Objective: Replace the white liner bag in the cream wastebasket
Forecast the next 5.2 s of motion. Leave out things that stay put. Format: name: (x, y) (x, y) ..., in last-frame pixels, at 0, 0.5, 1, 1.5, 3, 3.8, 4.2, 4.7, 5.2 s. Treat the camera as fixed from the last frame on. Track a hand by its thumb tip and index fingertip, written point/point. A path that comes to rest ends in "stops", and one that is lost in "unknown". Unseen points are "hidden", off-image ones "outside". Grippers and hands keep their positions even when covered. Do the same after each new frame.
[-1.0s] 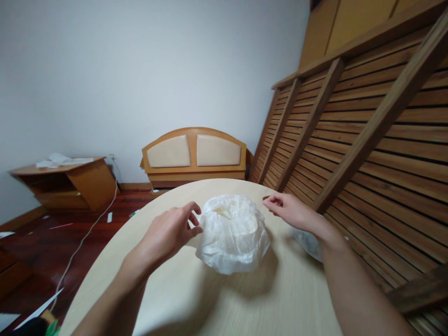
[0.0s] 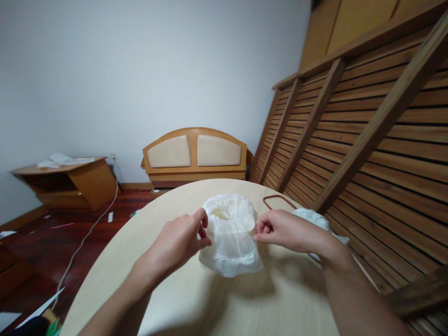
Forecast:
white plastic liner bag: (230, 234) (231, 234) (233, 237) (234, 233) (238, 254) (240, 254) (239, 260) (240, 260) (236, 260)
small cream wastebasket: (231, 239) (231, 239) (231, 239) (232, 238) (237, 257) (239, 257) (238, 259) stops
left hand: (207, 241)/(205, 230) (210, 252)/(207, 246) (219, 228)/(213, 219) (218, 240)/(218, 236) (219, 220)/(226, 206) (220, 218)/(223, 217) (222, 219)/(229, 216) (227, 225)/(225, 214) (227, 222)/(231, 216)
right hand: (253, 240)/(259, 243) (250, 247)/(260, 253) (250, 243)/(265, 245) (256, 253)/(264, 257) (249, 211)/(248, 213) (251, 211)/(259, 226) (243, 218)/(237, 209) (240, 217)/(236, 216) (237, 220)/(228, 213)

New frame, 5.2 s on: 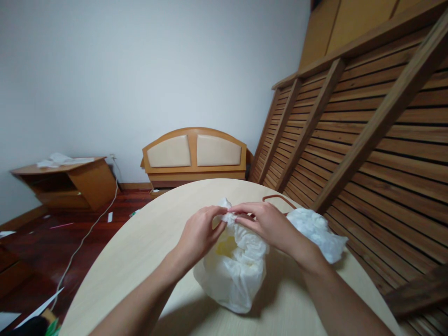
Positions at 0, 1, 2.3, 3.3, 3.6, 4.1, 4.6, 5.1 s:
white plastic liner bag: (233, 259) (242, 260) (243, 271) (242, 275) (244, 274) (238, 264) (244, 262) (241, 263)
small cream wastebasket: (232, 259) (241, 264) (240, 269) (237, 269) (238, 267) (237, 256) (242, 259) (240, 260)
left hand: (225, 222)/(229, 216) (219, 210)/(215, 202) (221, 207)/(216, 207) (207, 224)/(208, 217) (213, 217)/(210, 215) (223, 214)/(221, 213) (218, 211)/(219, 216) (226, 217)/(220, 212)
right hand: (234, 219)/(225, 212) (242, 222)/(238, 224) (246, 240)/(231, 240) (246, 236)/(236, 236) (243, 233)/(235, 233) (247, 214)/(242, 213) stops

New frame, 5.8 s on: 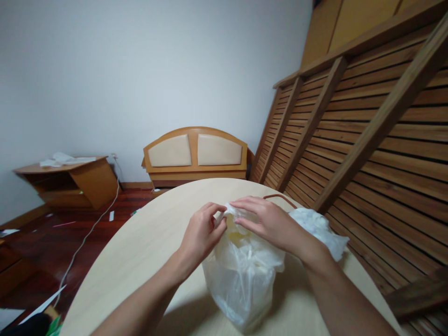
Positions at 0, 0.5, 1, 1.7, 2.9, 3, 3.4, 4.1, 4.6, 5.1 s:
white plastic liner bag: (242, 270) (243, 267) (245, 265) (266, 260) (254, 247) (250, 245) (244, 240) (242, 237) (238, 231) (244, 233)
small cream wastebasket: (240, 264) (241, 263) (241, 262) (251, 256) (240, 248) (236, 245) (233, 237) (233, 236) stops
left hand: (223, 219)/(228, 214) (224, 221)/(233, 212) (230, 217)/(231, 216) (249, 258)/(249, 257) (241, 240)/(243, 239) (238, 236)/(241, 234) (228, 227)/(233, 227) (228, 227)/(231, 226) (229, 228)/(234, 227) (228, 226)/(231, 225)
right hand: (236, 219)/(228, 206) (245, 216)/(241, 209) (238, 215)/(231, 213) (250, 203)/(245, 203) (253, 200)/(247, 197) (252, 205)/(245, 200) (251, 241)/(244, 231) (255, 237)/(253, 228) (255, 227)/(253, 228) (262, 216)/(259, 205)

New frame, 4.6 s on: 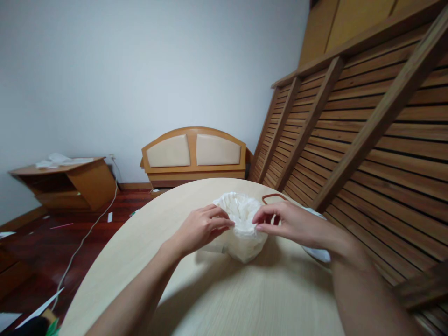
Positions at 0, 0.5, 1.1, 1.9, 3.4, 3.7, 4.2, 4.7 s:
white plastic liner bag: (238, 230) (243, 232) (249, 233) (255, 238) (268, 253) (261, 255) (264, 264) (263, 260)
small cream wastebasket: (231, 232) (234, 233) (238, 235) (243, 240) (250, 243) stops
left hand: (229, 227)/(234, 226) (228, 225)/(231, 225) (237, 240)/(245, 242) (243, 256)/(253, 258) (247, 249)/(249, 246) (228, 220)/(228, 218) (228, 223)/(232, 223) (226, 223)/(230, 223)
right hand: (255, 226)/(253, 226) (262, 215)/(258, 204) (258, 196)/(256, 192) (254, 207)/(254, 206) (256, 208)/(255, 212) (253, 209)/(242, 205) (243, 218)/(233, 207) (256, 208)/(244, 205)

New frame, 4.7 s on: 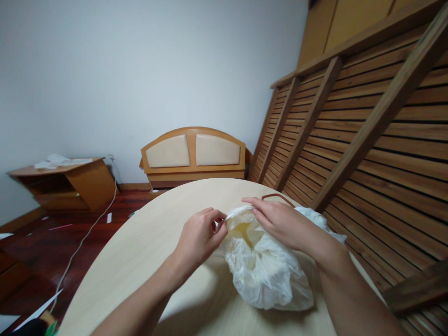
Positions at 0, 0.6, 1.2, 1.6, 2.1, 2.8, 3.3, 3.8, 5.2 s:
white plastic liner bag: (262, 261) (262, 267) (263, 269) (262, 269) (258, 264) (259, 265) (260, 268) (261, 270) (244, 263)
small cream wastebasket: (245, 245) (245, 248) (246, 249) (246, 250) (243, 247) (242, 247) (243, 249) (243, 250) (226, 258)
left hand: (224, 224)/(229, 225) (224, 224)/(225, 228) (229, 221)/(231, 225) (227, 227)/(222, 221) (227, 222)/(227, 226) (225, 224)/(231, 225) (226, 221)/(228, 226) (233, 221)/(232, 212) (224, 220)/(224, 209)
right hand: (255, 209)/(242, 206) (245, 214)/(234, 209) (249, 218)/(230, 214) (250, 216)/(234, 214) (246, 213)/(238, 201) (241, 214)/(233, 207) (241, 217)/(231, 216) (239, 216)/(230, 214) (241, 217)/(240, 218)

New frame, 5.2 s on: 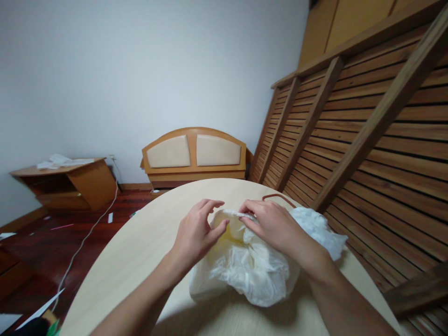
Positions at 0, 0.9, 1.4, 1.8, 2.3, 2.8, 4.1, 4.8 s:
white plastic liner bag: (245, 262) (237, 266) (237, 262) (237, 260) (233, 265) (231, 258) (242, 255) (240, 250)
small cream wastebasket: (227, 257) (227, 254) (227, 253) (228, 251) (226, 254) (227, 250) (234, 249) (232, 245)
left hand: (224, 219)/(225, 209) (221, 219)/(224, 219) (220, 218)/(222, 219) (220, 217)/(222, 220) (227, 220)/(227, 220) (220, 213)/(218, 218) (212, 213)/(213, 214) (211, 211)/(211, 212)
right hand: (242, 217)/(240, 217) (235, 219)/(229, 214) (237, 215)/(232, 212) (247, 218)/(245, 214) (237, 220)/(233, 207) (246, 218)/(242, 210) (253, 222)/(253, 209) (257, 219)/(247, 203)

